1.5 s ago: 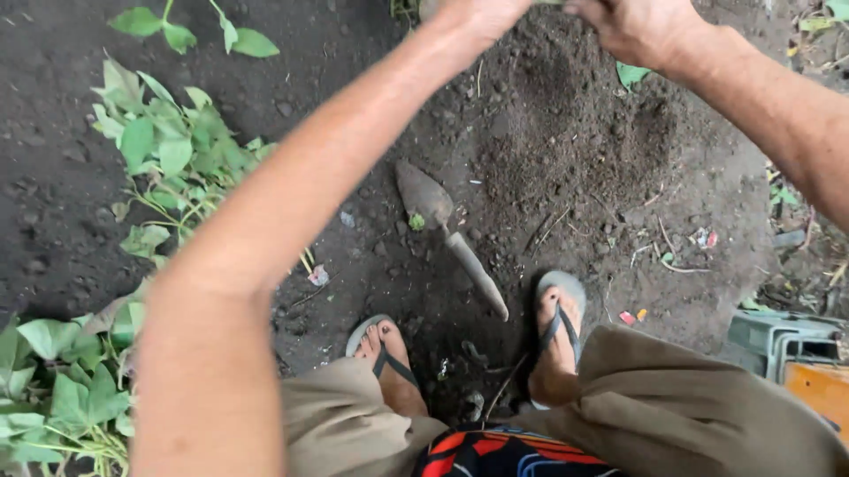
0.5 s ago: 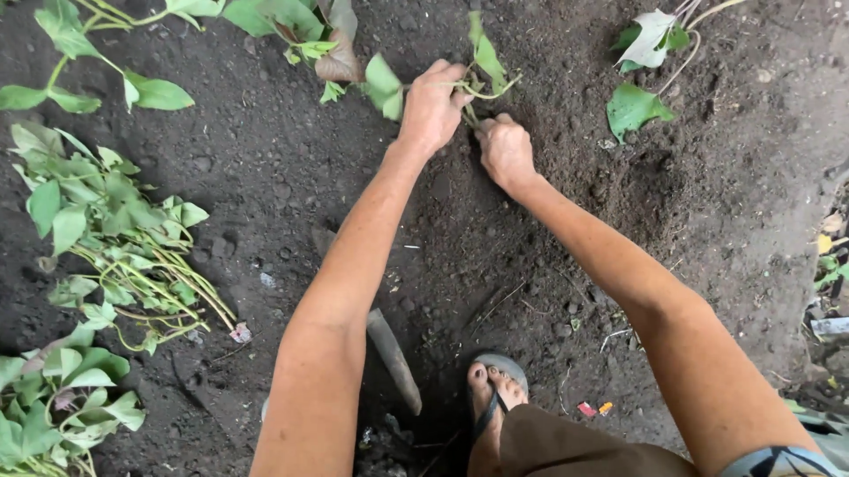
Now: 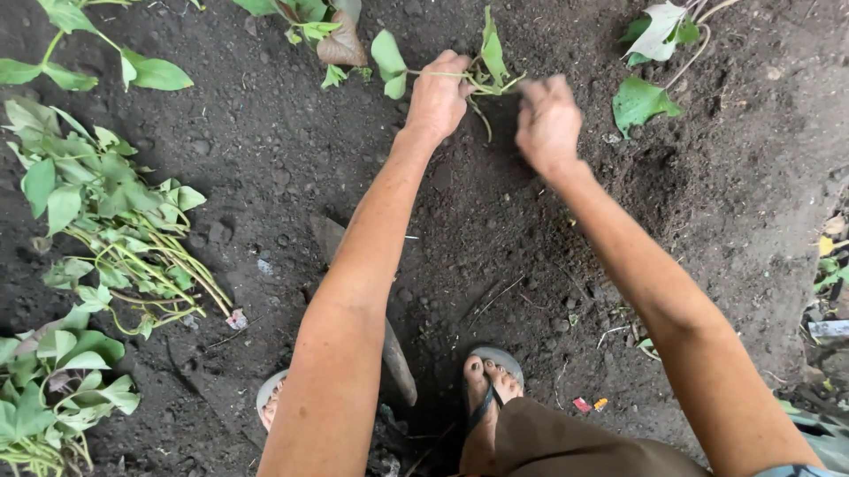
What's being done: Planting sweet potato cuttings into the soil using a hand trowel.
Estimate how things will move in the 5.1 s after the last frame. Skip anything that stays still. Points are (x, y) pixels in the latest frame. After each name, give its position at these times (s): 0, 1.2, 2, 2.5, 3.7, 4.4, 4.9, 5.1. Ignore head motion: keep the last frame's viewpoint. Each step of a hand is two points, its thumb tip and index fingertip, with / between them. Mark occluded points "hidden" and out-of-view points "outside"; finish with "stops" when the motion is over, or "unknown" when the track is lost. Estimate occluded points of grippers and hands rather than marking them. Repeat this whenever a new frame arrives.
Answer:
small sweet potato cutting bunch: (475, 80) (472, 76) (458, 76) (467, 63) (471, 51) stops
long-stemmed sweet potato cutting bunch: hidden hidden hidden hidden hidden hidden (152, 264) (130, 277)
left hand: (469, 85)/(472, 73) (468, 84)/(469, 69) (453, 87)/(462, 83) (463, 92)/(450, 54) (450, 204)/(463, 163) (145, 258)/(134, 257) (175, 300)/(173, 302) (122, 322)/(128, 323)
right hand: (536, 108)/(514, 86) (462, 190)/(446, 172) (473, 39)/(480, 1) (459, 138)/(485, 90) (465, 170)/(476, 115) (275, 291)/(279, 282) (200, 303)/(215, 282) (199, 304)/(211, 290)

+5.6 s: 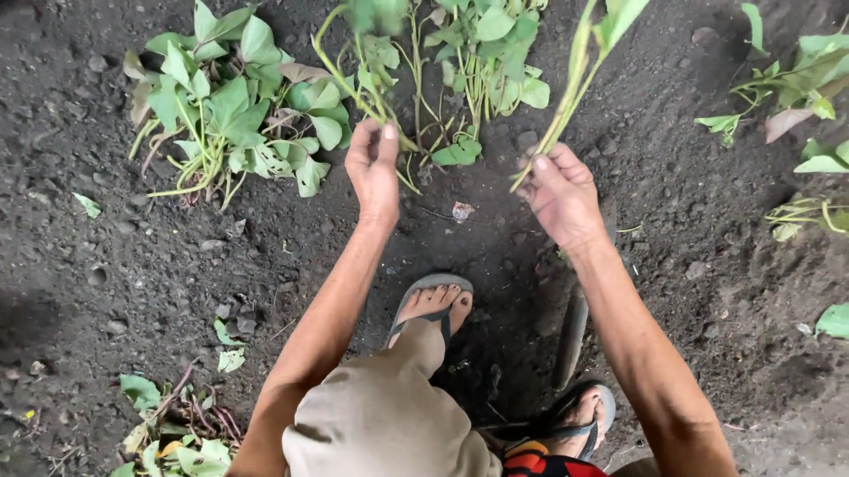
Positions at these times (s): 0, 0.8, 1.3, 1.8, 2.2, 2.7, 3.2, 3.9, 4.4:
long-stemmed sweet potato cutting bunch: (564, 106) (522, 119) (512, 119) (536, 108) (629, 113) outside outside outside outside
left hand: (392, 129)/(394, 123) (485, 145)/(498, 139) (504, 166)/(508, 154) (530, 175)/(531, 156) (650, 192)/(641, 178) outside outside outside outside
right hand: (535, 159)/(531, 152) (537, 153)/(528, 148) (520, 166)/(518, 161) (530, 181)/(533, 169) (624, 194)/(626, 179) outside outside outside outside

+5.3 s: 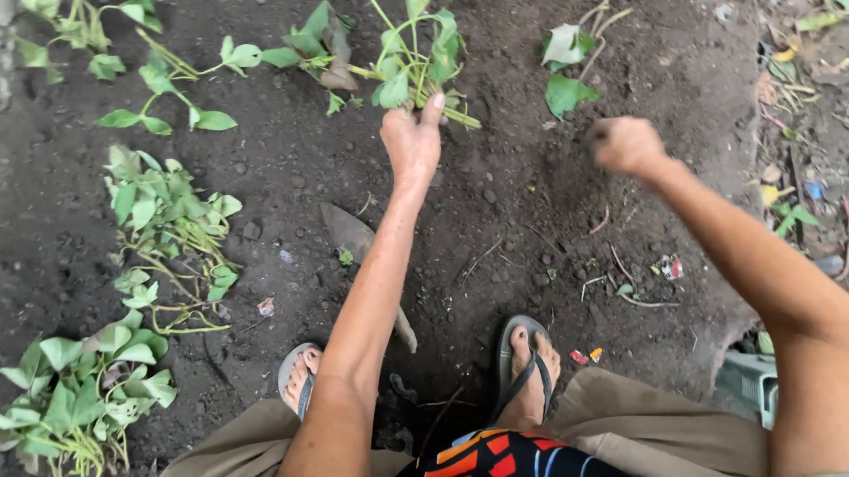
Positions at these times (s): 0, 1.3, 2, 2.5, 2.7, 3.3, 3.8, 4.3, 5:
hand trowel: (361, 252) (361, 252) (374, 245) (517, 205) (654, 182) (605, 192) (628, 186) (613, 178) (647, 175)
long-stemmed sweet potato cutting bunch: (418, 73) (415, 60) (403, 56) (471, 47) (541, 53) (564, 67) (518, 51) (518, 52) (540, 70)
left hand: (443, 98)/(443, 115) (453, 65)/(425, 49) (455, 73)/(432, 60) (513, 74)/(493, 56) (579, 73)/(564, 52) (594, 92)/(576, 74) (551, 71)/(535, 53) (553, 75)/(533, 52) (566, 94)/(554, 79)
right hand: (602, 144)/(603, 144) (396, 311)/(414, 298) (366, 327)/(362, 324) (527, 263)/(533, 240) (651, 250)/(671, 206) (591, 239)/(616, 210) (626, 233)/(638, 197) (608, 218)/(624, 197) (652, 218)/(653, 184)

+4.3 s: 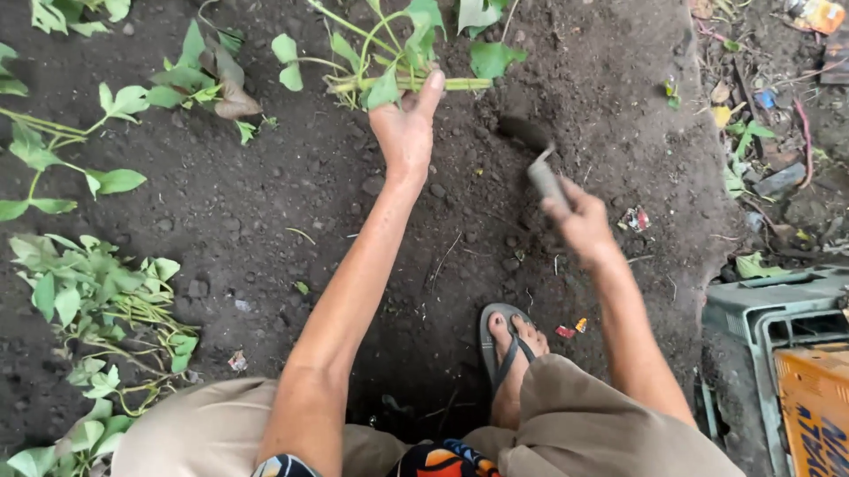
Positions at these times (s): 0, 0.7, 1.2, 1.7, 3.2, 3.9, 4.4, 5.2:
hand trowel: (540, 164) (568, 162) (554, 145) (567, 142) (569, 124) (550, 274) (506, 273) (506, 273)
long-stemmed sweet potato cutting bunch: (395, 64) (428, 75) (434, 78) (430, 77) (470, 78) (495, 98) stops
left hand: (441, 82)/(413, 58) (462, 96)/(447, 80) (470, 98)/(454, 81) (464, 100)/(450, 84) (480, 105)/(471, 102) (495, 114)/(487, 103) (491, 123)/(486, 115) (492, 124)/(489, 117)
right hand: (545, 206)/(558, 177) (584, 205)/(580, 165) (571, 188)/(560, 167) (580, 185)/(582, 146) (593, 168)/(585, 131) (593, 305)/(571, 269) (531, 220)/(570, 175) (538, 79)/(548, 59)

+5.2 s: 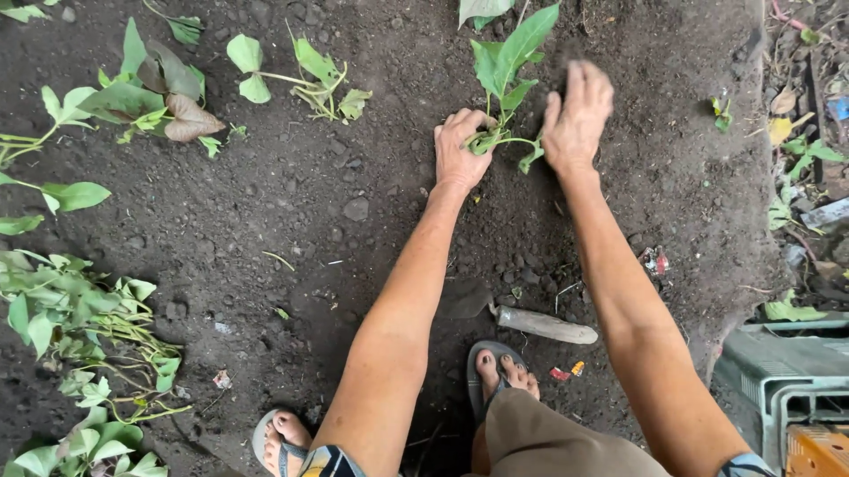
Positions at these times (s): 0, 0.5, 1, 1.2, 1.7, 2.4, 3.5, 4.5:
left hand: (499, 137)/(495, 130) (504, 141)/(498, 122) (497, 144)/(497, 122) (498, 146)/(496, 122) (500, 149)/(498, 128) (502, 152)/(495, 98) (478, 199)/(477, 140) (472, 165)/(478, 112)
right hand: (557, 89)/(573, 64) (534, 135)/(540, 108) (554, 68)/(548, 77) (531, 58)/(534, 40) (517, 84)/(513, 80) (501, 153)/(500, 106) (519, 165)/(523, 146) (499, 151)/(509, 104)

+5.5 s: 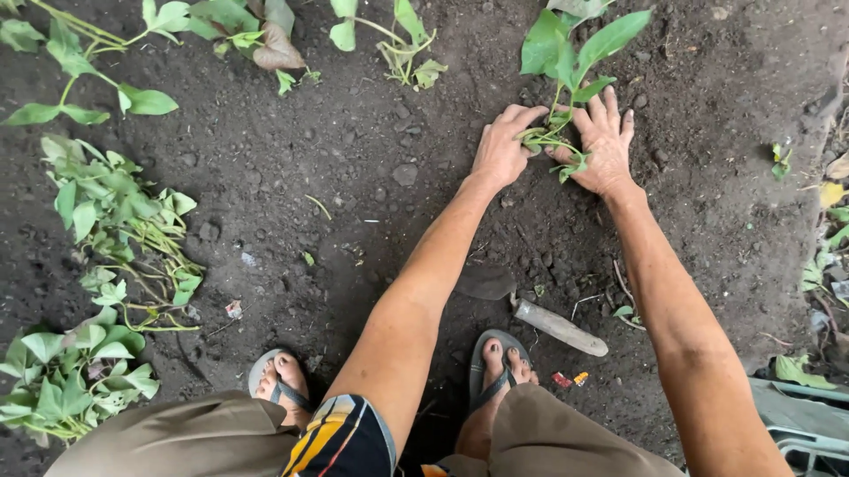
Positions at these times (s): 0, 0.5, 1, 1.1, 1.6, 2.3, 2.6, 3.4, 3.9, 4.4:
hand trowel: (520, 306) (520, 306) (520, 306) (522, 307) (477, 291) (225, 254) (239, 227) (223, 244) stops
loose pile of leafy cuttings: (122, 225) (122, 225) (122, 225) (122, 225) (122, 225) (122, 225) (122, 225) (95, 277) (78, 325) outside
left hand: (527, 148)/(546, 110) (495, 161)/(477, 122) (504, 225)/(512, 178) (440, 182)/(437, 140) (289, 239)/(299, 215) (84, 368)/(80, 385) (148, 344)/(166, 347) (76, 316)/(100, 304) (80, 342)/(120, 319) outside
right hand: (546, 149)/(558, 106) (560, 211)/(586, 175) (534, 309)/(546, 278) (532, 333)/(540, 294) (506, 307)/(489, 283) (255, 275)/(248, 228) (256, 251)/(237, 204) (139, 289)/(136, 258) (111, 363)/(113, 341) outside/(29, 466)

